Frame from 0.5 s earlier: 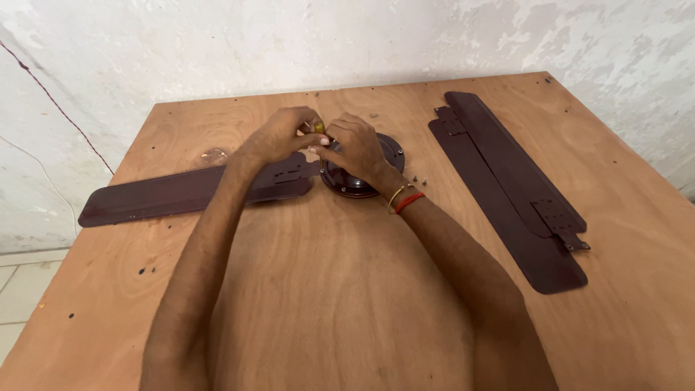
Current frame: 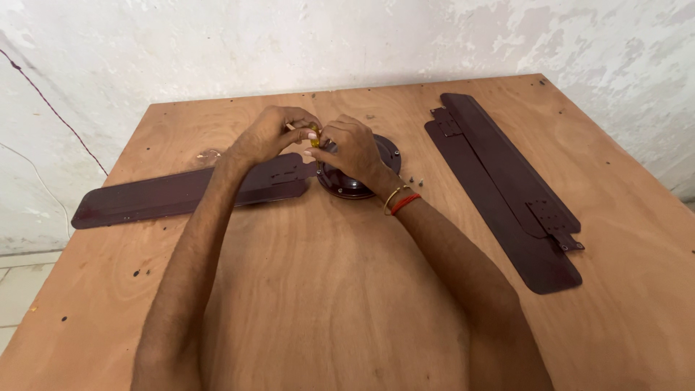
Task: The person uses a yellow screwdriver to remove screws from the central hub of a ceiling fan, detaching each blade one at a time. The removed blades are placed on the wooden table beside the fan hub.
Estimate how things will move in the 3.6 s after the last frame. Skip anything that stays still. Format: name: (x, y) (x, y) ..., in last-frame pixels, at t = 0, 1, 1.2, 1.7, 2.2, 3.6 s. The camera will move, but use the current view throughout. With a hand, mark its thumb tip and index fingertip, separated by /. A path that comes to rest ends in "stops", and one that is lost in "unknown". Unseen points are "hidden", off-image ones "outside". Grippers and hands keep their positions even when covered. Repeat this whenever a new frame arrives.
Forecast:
left hand: (312, 136)/(318, 127) (320, 129)/(304, 127) (321, 129)/(303, 126) (317, 132)/(305, 123) (311, 128)/(293, 129) (318, 136)/(305, 129)

